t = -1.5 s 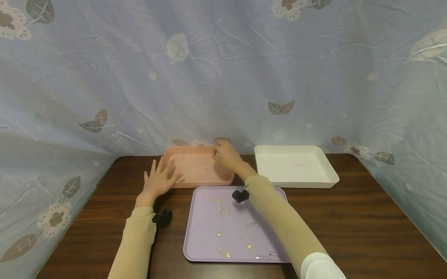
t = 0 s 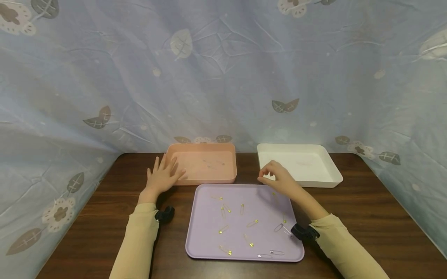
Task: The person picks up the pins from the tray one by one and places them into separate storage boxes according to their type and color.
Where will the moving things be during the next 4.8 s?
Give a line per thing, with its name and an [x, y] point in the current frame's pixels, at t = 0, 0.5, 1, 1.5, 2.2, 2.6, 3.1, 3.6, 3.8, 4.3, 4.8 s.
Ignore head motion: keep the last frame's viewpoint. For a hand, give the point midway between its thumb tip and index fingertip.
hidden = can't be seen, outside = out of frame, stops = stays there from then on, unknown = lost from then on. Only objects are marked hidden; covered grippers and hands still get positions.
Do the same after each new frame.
silver safety pin: [279, 227] [279, 227] [279, 227] [279, 227] [278, 227] [277, 226] [276, 223] [277, 213] [275, 211] [268, 205] [255, 194]
right hand: [258, 178] [270, 190] [278, 210] [280, 221] [281, 224] [282, 225] [282, 221] [280, 212] [279, 210] [272, 202] [257, 190]

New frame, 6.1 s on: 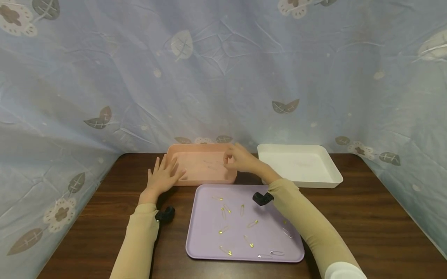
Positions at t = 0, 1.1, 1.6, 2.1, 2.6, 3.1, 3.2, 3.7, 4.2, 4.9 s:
right hand: [225, 165] [209, 156] [205, 156] [204, 155] [208, 154] [217, 155] [219, 155] [232, 162] [246, 176] [268, 195]

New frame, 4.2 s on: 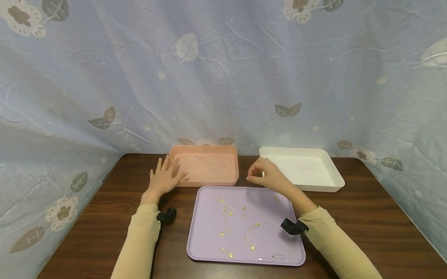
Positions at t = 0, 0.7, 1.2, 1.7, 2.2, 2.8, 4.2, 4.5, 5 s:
silver safety pin: [289, 236] [289, 236] [289, 236] [289, 236] [290, 236] [282, 236] [274, 226] [268, 222] [256, 212]
right hand: [248, 178] [270, 198] [278, 216] [281, 229] [283, 232] [282, 229] [280, 223] [274, 218] [262, 209]

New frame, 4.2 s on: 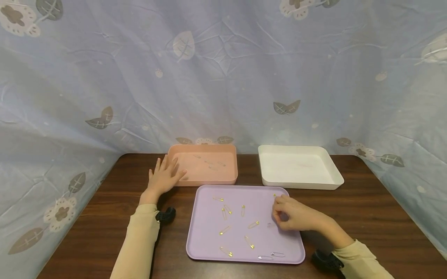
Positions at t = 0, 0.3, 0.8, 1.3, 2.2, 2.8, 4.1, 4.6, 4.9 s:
silver safety pin: [272, 225] [267, 220] [254, 211] [244, 198] [224, 180] [212, 168] hidden hidden [201, 162]
right hand: [278, 221] [273, 216] [260, 208] [249, 195] [229, 177] [216, 165] [203, 156] [204, 156] [208, 157]

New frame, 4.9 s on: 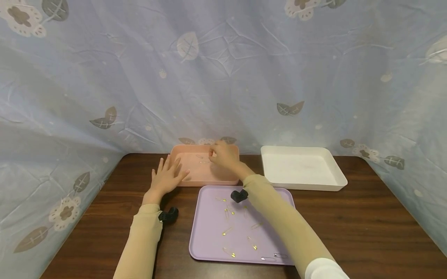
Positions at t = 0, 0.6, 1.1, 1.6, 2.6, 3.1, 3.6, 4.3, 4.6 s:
silver safety pin: [280, 255] [280, 255] [280, 255] [280, 255] [280, 255] [280, 255] [280, 255] [274, 248] [271, 247]
right hand: [211, 157] [224, 160] [240, 167] [255, 178] [276, 206] [278, 231] [282, 253] [278, 244] [277, 243]

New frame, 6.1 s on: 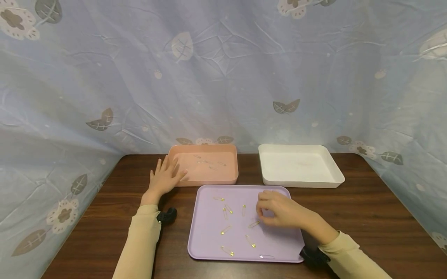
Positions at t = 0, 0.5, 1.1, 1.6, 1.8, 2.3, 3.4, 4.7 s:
silver safety pin: [255, 221] [245, 208] [231, 193] [217, 179] [213, 175] [204, 169] hidden [204, 166]
right hand: [260, 217] [250, 204] [234, 188] [221, 178] [217, 173] [208, 166] [204, 159] [223, 165]

